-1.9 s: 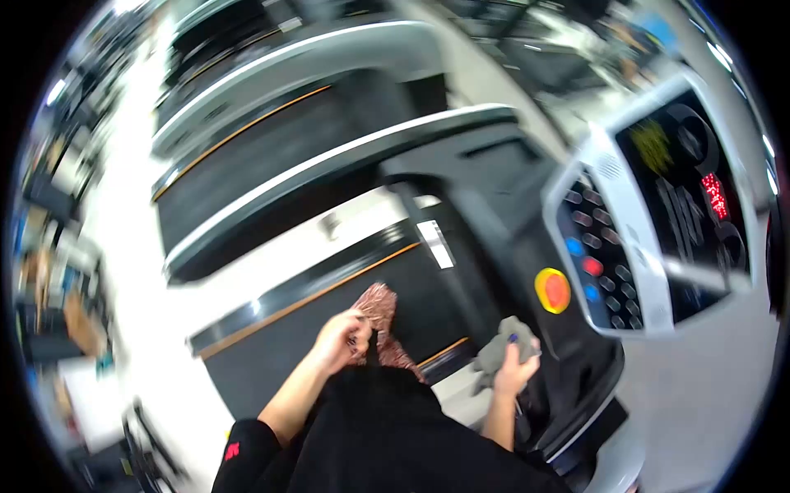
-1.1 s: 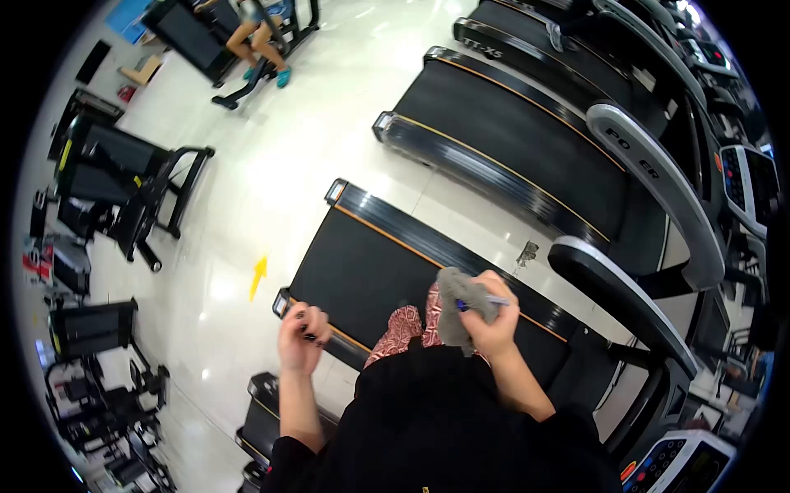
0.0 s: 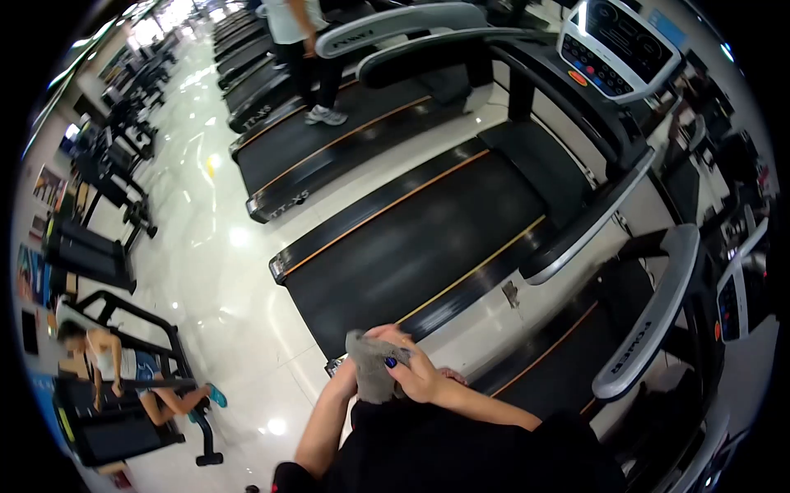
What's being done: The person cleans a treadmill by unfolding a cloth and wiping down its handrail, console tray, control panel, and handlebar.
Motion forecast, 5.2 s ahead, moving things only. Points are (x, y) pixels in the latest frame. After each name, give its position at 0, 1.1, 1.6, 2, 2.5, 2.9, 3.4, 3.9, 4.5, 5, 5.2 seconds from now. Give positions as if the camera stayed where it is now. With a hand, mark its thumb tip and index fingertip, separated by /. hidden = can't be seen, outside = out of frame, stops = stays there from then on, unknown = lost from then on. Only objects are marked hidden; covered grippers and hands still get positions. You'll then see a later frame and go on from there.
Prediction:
gray cleaning cloth: (373, 367) (398, 80) (399, 47) (393, 51) (399, 54) (405, 57) (404, 59) (405, 53) (380, 26) (398, 68) (393, 52)
left hand: (381, 338)/(395, 329) (360, 91)/(358, 93) (363, 52)/(361, 52) (364, 65)/(359, 61) (404, 67)/(400, 62) (402, 66)/(401, 61) (404, 66)/(394, 60) (391, 58)/(389, 57) (346, 39)/(346, 36) (373, 88)/(370, 84) (370, 66)/(367, 64)
right hand: (382, 365)/(370, 342) (429, 70)/(431, 70) (424, 41)/(430, 41) (426, 46)/(421, 42) (430, 45)/(429, 44) (438, 48)/(441, 46) (439, 50)/(440, 48) (438, 45)/(440, 43) (419, 21)/(420, 20) (445, 70)/(444, 66) (424, 46)/(423, 43)

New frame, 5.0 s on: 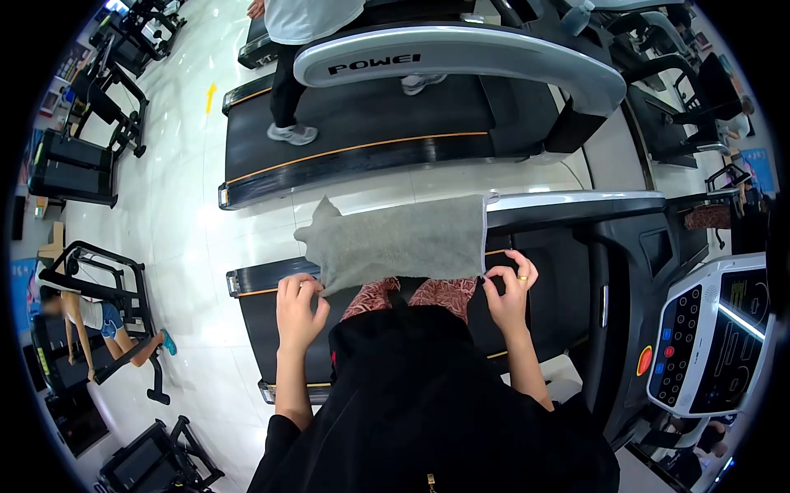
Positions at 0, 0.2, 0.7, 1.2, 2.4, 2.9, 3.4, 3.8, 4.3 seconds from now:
gray cleaning cloth: (397, 239) (394, 230) (396, 239) (484, 224) (603, 222) (504, 221) (420, 229) (405, 230) (437, 230)
left hand: (319, 299)/(315, 290) (322, 260)/(316, 252) (365, 204)/(358, 211) (475, 182)/(465, 191) (606, 186)/(597, 191) (505, 188)/(492, 195) (346, 208)/(341, 216) (330, 221)/(325, 232) (444, 203)/(435, 208)
right hand: (489, 280)/(492, 275) (478, 239)/(481, 234) (382, 204)/(392, 203) (488, 183)/(493, 187) (612, 182)/(613, 187) (517, 186)/(523, 191) (358, 207)/(366, 209) (331, 218)/(341, 219) (453, 200)/(460, 205)

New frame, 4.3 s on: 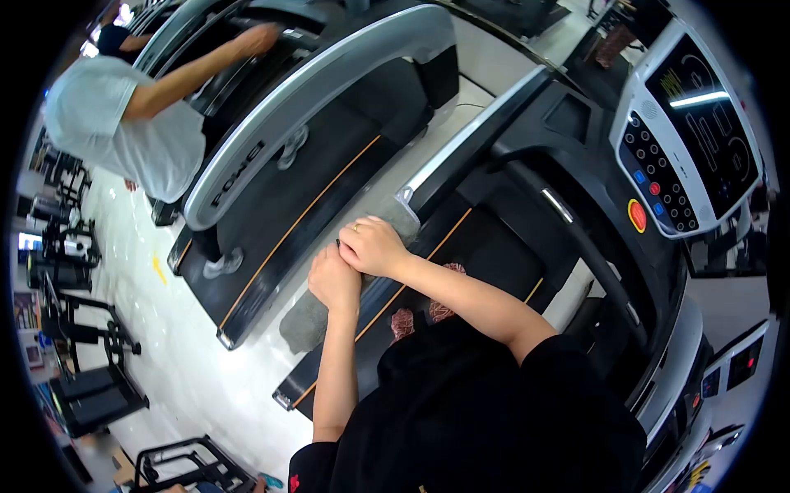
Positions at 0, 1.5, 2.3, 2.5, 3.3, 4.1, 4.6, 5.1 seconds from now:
gray cleaning cloth: (352, 274) (549, 88) (516, 121) (518, 118) (514, 108) (536, 94) (528, 119) (518, 147)
left hand: (344, 248)/(341, 257) (550, 90)/(543, 91) (521, 145)/(515, 144) (522, 144)/(515, 141) (533, 101)/(526, 106) (549, 98)/(541, 102) (545, 139)/(535, 146) (530, 184)/(519, 189)
right hand: (343, 244)/(351, 243) (554, 94)/(556, 98) (529, 145)/(529, 147) (528, 139)/(527, 141) (536, 97)/(539, 106) (558, 105)/(557, 116) (551, 138)/(554, 142) (529, 175)/(533, 180)

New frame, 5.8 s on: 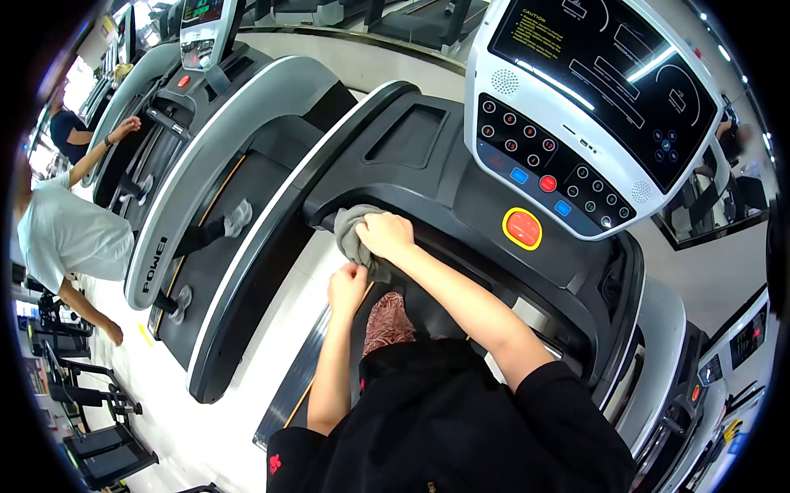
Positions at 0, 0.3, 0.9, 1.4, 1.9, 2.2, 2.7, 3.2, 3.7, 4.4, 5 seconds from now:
gray cleaning cloth: (354, 237) (366, 237) (372, 243) (485, 294) (568, 345) (573, 349) (538, 318) (464, 275) (377, 223) (460, 209) (427, 101)
left hand: (360, 266)/(357, 273) (372, 225)/(362, 224) (397, 257)/(385, 252) (500, 317)/(486, 318) (565, 377)/(563, 369) (561, 380)/(562, 371) (519, 349)/(513, 345) (454, 310)/(444, 301) (372, 237)/(362, 241) (406, 279)/(403, 273) (375, 54)/(374, 59)
right hand: (361, 223)/(371, 229) (365, 218)/(375, 215) (374, 239)/(377, 240) (486, 300)/(486, 302) (574, 357)/(573, 360) (577, 360)/(576, 365) (523, 324)/(523, 326) (448, 287)/(453, 285) (387, 247)/(397, 239) (422, 186)/(434, 167) (421, 102)/(429, 94)

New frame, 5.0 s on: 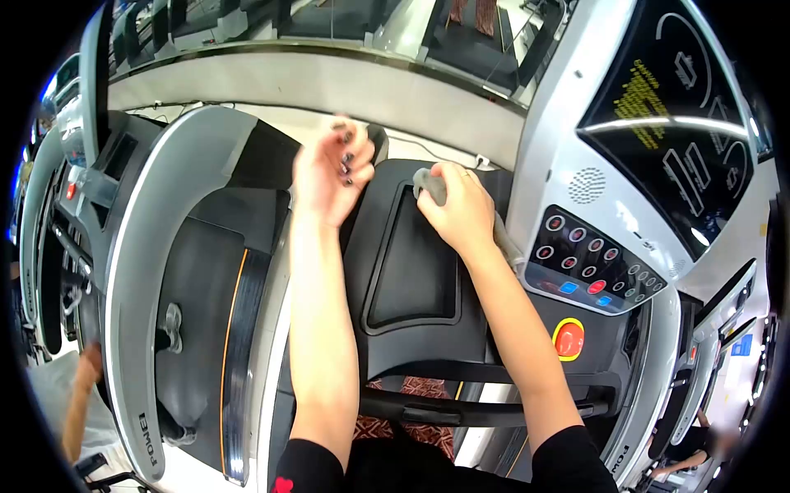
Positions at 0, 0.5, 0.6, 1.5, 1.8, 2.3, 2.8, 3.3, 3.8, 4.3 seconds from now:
gray cleaning cloth: (434, 189) (426, 199) (418, 211) (445, 198) (424, 215) (424, 211) (445, 204) (407, 238) (422, 217) (440, 220)
left hand: (338, 126)/(340, 138) (366, 128)/(362, 134) (374, 135)/(370, 141) (401, 161)/(401, 159) (391, 148)/(390, 150) (395, 154)/(391, 156) stops
right hand: (426, 192)/(436, 175) (420, 206)/(425, 194) (413, 225)/(417, 214) (440, 189)/(445, 179) (416, 220)/(419, 197) (417, 219)/(418, 196) (433, 205)/(442, 178) (405, 248)/(399, 225) (414, 224)/(418, 198) (436, 206)/(440, 185)

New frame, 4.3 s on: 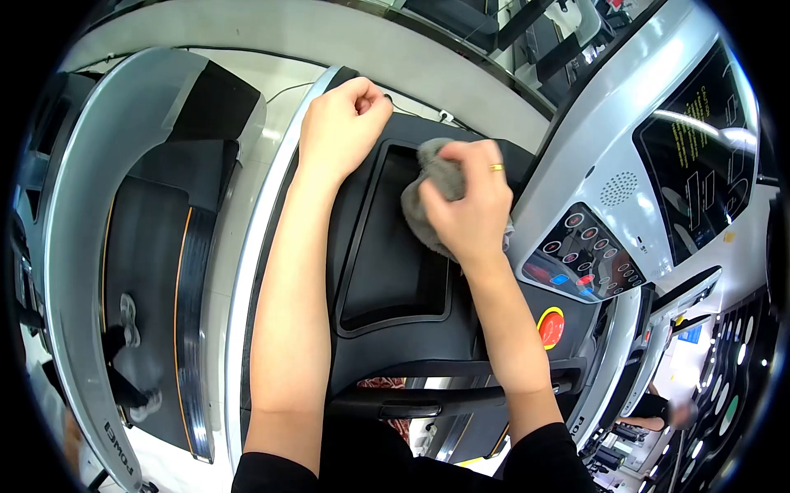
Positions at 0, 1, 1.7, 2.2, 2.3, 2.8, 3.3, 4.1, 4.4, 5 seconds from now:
gray cleaning cloth: (436, 197) (422, 243) (410, 284) (407, 300) (433, 313) (412, 345) (459, 295) (495, 226) hidden hidden
left hand: (382, 103)/(374, 109) (384, 104)/(377, 109) (384, 112)/(372, 113) (353, 245)/(341, 245) (355, 240)/(341, 241) (354, 232)/(343, 230) (356, 250)/(347, 244) (373, 248)/(364, 246) stops
right hand: (430, 177)/(443, 152) (371, 285)/(360, 260) (376, 320)/(371, 293) (384, 309)/(394, 285) (370, 336)/(372, 313) (332, 381)/(337, 374) (449, 304)/(464, 288) (426, 256)/(424, 244) (450, 181)/(451, 171) (413, 175)/(406, 160)

